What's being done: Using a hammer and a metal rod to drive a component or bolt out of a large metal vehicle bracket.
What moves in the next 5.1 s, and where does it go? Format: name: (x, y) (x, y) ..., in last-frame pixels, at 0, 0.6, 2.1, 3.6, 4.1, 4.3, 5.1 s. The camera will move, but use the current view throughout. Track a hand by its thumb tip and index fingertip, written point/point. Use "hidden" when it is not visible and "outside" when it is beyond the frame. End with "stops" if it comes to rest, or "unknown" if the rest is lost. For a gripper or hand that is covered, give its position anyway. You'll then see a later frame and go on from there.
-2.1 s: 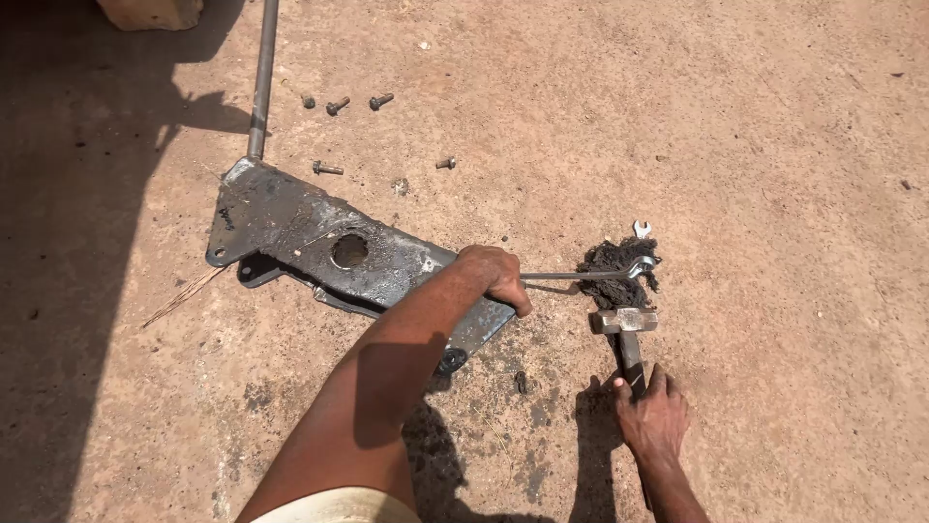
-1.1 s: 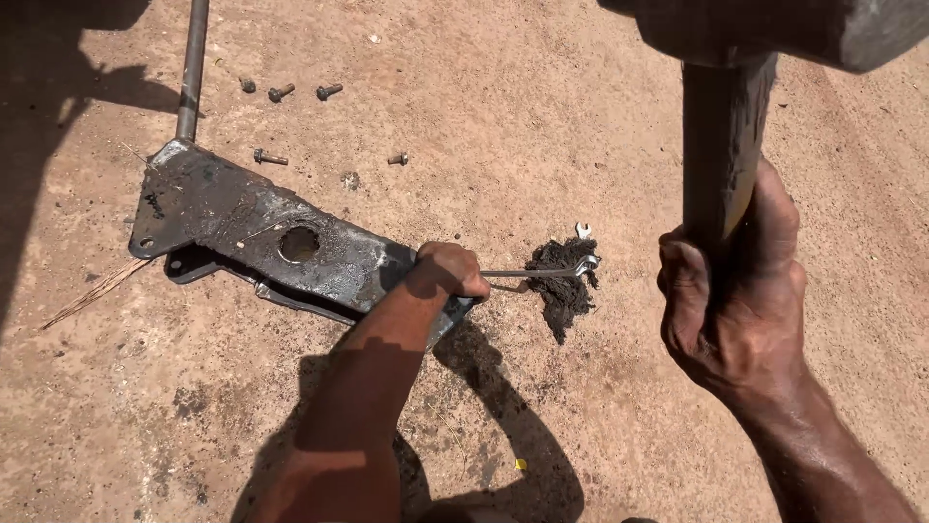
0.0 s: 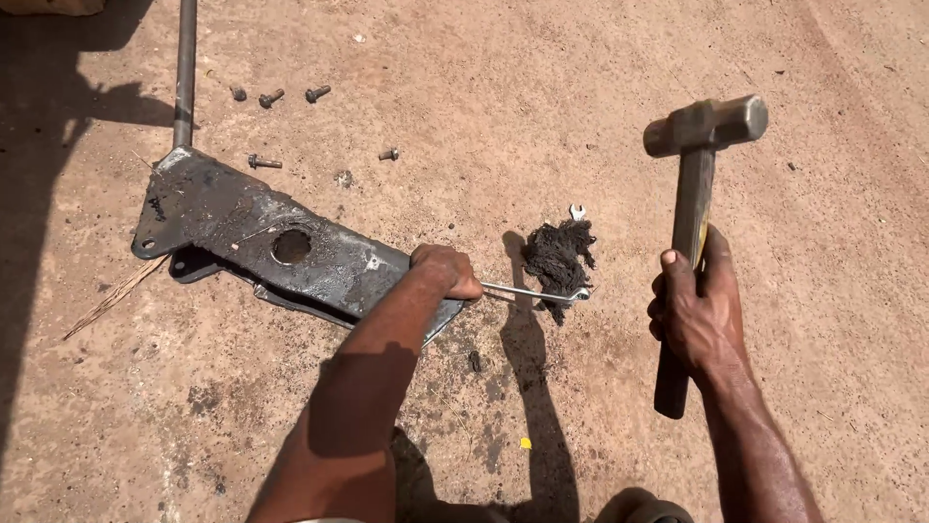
wooden-handled sledge hammer: (694, 203) (645, 294) (550, 414) stops
long offset ring spanner: (518, 292) (520, 299) (522, 306) (504, 266) (507, 250) (502, 246) (511, 262)
large greasy metal vehicle bracket: (292, 251) (298, 245) (318, 255) (281, 296) stops
right hand: (668, 256)/(700, 225) (615, 335)/(642, 312) (540, 329)/(550, 309) (531, 262)/(520, 266) (523, 245)/(524, 252) (521, 239)/(516, 246) (529, 259)/(519, 258)

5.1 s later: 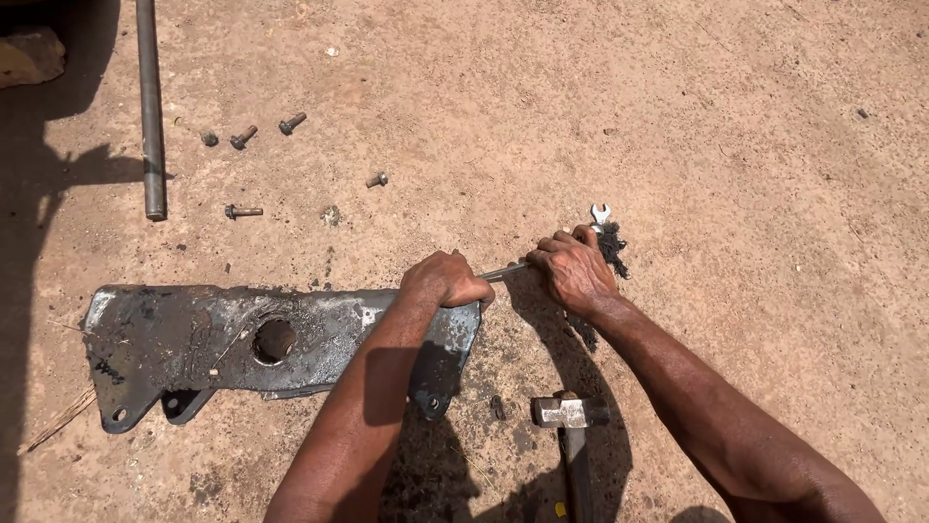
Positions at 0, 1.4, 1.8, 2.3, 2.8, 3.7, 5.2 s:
wooden-handled sledge hammer: (572, 443) (577, 432) (593, 429) (607, 252) (627, 137) (910, 34) (570, 362)
long offset ring spanner: (520, 266) (534, 256) (528, 260) (536, 255) (525, 258) (523, 253) (528, 272)
large greasy metal vehicle bracket: (276, 341) (297, 326) (292, 327) (296, 330) stops
left hand: (485, 302)/(458, 294) (484, 294)/(470, 297) (504, 312)/(469, 287) (486, 290)/(479, 276) (479, 282)/(467, 284) (491, 278)/(473, 277) (488, 290)/(465, 295)
right hand: (538, 261)/(528, 260) (559, 469)/(582, 469) (586, 469)/(602, 459) (615, 296)/(625, 276) (626, 237)/(631, 211) (711, 152)/(734, 120) (586, 382)/(606, 365)

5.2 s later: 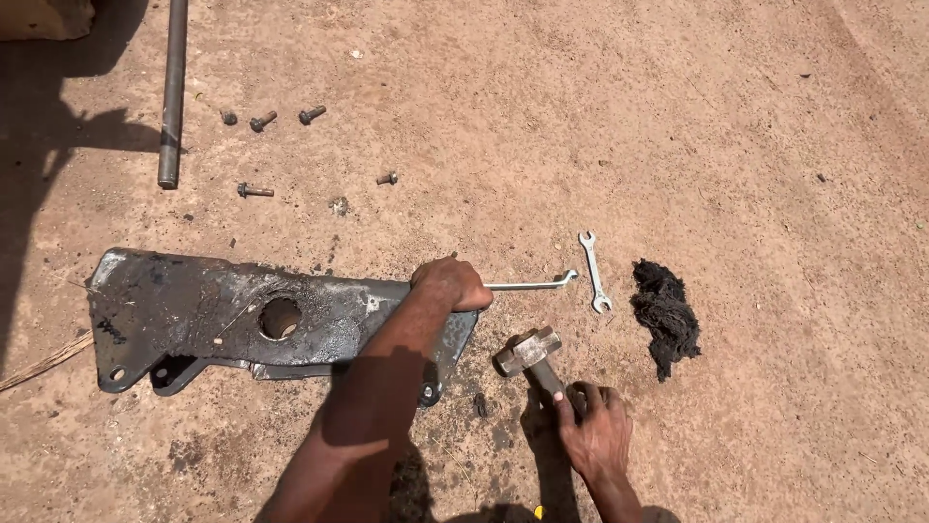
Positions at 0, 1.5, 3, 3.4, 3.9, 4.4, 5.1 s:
wooden-handled sledge hammer: (547, 378) (536, 380) (596, 268) (564, 282) (807, 149) (603, 351) (563, 382)
long offset ring spanner: (518, 286) (498, 283) (524, 264) (512, 272) (517, 268) (514, 280) (505, 284)
left hand: (478, 299)/(454, 302) (456, 307)/(446, 308) (463, 289)/(452, 291) (470, 295)/(453, 293) (467, 289)/(453, 292) (477, 289)/(456, 291) (472, 296)/(454, 304)
right hand: (560, 399)/(580, 385) (515, 275)/(511, 285) (610, 325)/(593, 324) (593, 302)/(598, 300) (710, 259)/(675, 232) (604, 379)/(605, 390) (513, 289)/(520, 287)

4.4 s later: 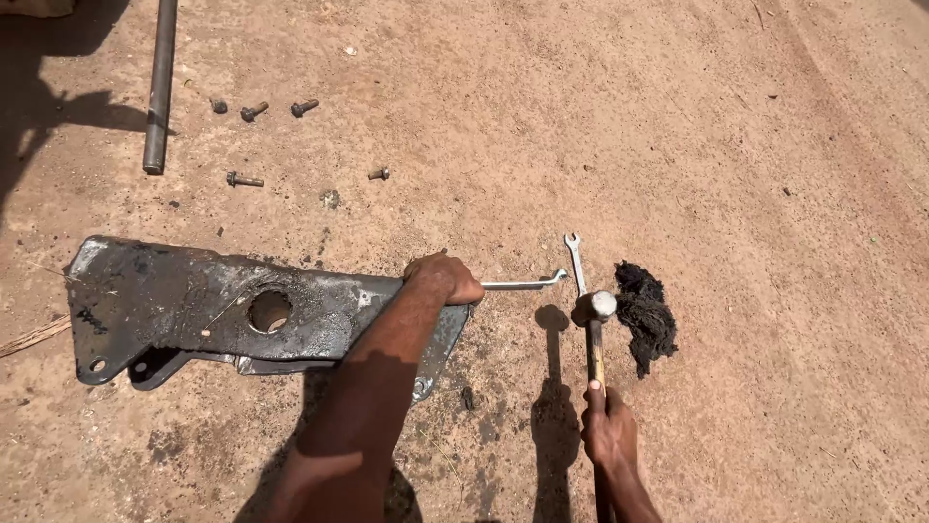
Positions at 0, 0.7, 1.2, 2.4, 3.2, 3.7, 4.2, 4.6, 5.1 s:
wooden-handled sledge hammer: (597, 356) (557, 386) (557, 386) (560, 379) (578, 293) (655, 239) (610, 309) (571, 335) (573, 376)
long offset ring spanner: (509, 285) (500, 289) (503, 266) (524, 272) (518, 277) (522, 279) (526, 292) stops
large greasy metal vehicle bracket: (270, 312) (272, 322) (277, 322) (288, 317) (288, 317) (280, 322) (287, 323) (281, 329) (278, 328)
left hand: (473, 293)/(452, 296) (468, 301)/(449, 308) (466, 301)/(452, 306) (479, 294)/(460, 293) (479, 293)/(457, 295) (479, 300)/(460, 301) (486, 304)/(462, 305) (482, 309)/(459, 310) (482, 309)/(458, 314)
right hand: (597, 384)/(597, 395) (507, 295)/(514, 292) (516, 263)/(519, 270) (577, 410)/(592, 416) (587, 299)/(587, 320) (633, 309)/(610, 297) (616, 337)/(595, 364) (580, 347)/(569, 366) (576, 370)/(595, 358)

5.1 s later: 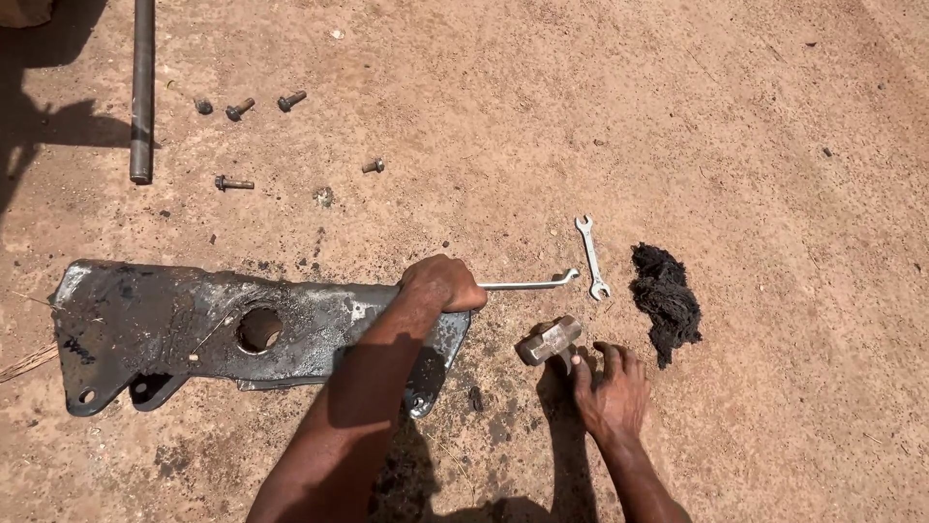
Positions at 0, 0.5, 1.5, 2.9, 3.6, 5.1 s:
wooden-handled sledge hammer: (572, 366) (567, 383) (565, 367) (889, 35) (605, 339) (554, 372)
long offset ring spanner: (515, 286) (497, 277) (518, 268) (519, 279) (514, 287) (514, 272)
right hand: (575, 359)/(596, 345) (517, 277)/(510, 270) (565, 403)/(584, 407) (764, 181)/(700, 176) (607, 361)/(626, 355) (562, 300)/(575, 272)

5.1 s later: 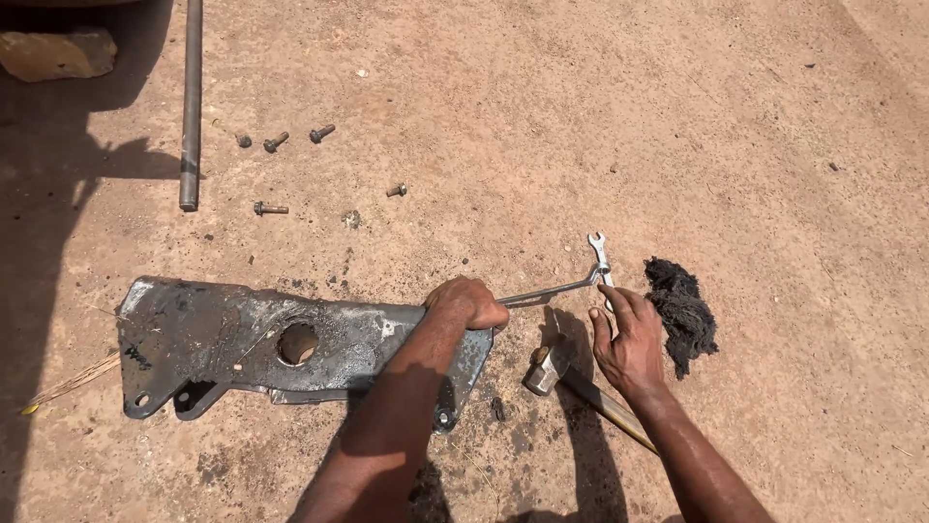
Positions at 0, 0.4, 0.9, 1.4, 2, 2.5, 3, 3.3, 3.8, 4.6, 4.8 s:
wooden-handled sledge hammer: (584, 392) (587, 391) (716, 184) (635, 266) (632, 368) (581, 391) (577, 401) (577, 401) (577, 401) (577, 401) (580, 392)
long offset ring spanner: (539, 293) (540, 292) (538, 288) (534, 290) (545, 296) (538, 301) (526, 298) (519, 280) (515, 278) (537, 286) (542, 280)
large greasy metal vehicle bracket: (298, 344) (301, 346) (303, 337) (303, 335) (308, 321) (309, 344) (302, 346) (303, 347) (306, 345) (306, 341) (311, 340)
left hand: (490, 322)/(475, 322) (508, 331)/(482, 313) (483, 316)/(471, 318) (496, 313)/(473, 308) (496, 313)/(474, 304) (503, 320)/(481, 324) (490, 323)/(475, 326) (491, 322)/(475, 325) (487, 319)/(477, 321) (492, 315)/(475, 317) (500, 317)/(480, 313)
right hand: (588, 320)/(600, 292) (610, 423)/(626, 417) (725, 278)/(678, 273) (655, 287)/(640, 320) (627, 394)/(619, 413) (583, 354)/(604, 335) (530, 299)/(535, 293) (535, 281)/(536, 283) (530, 276)/(529, 278) (567, 317)/(574, 287) (583, 417)/(606, 413)

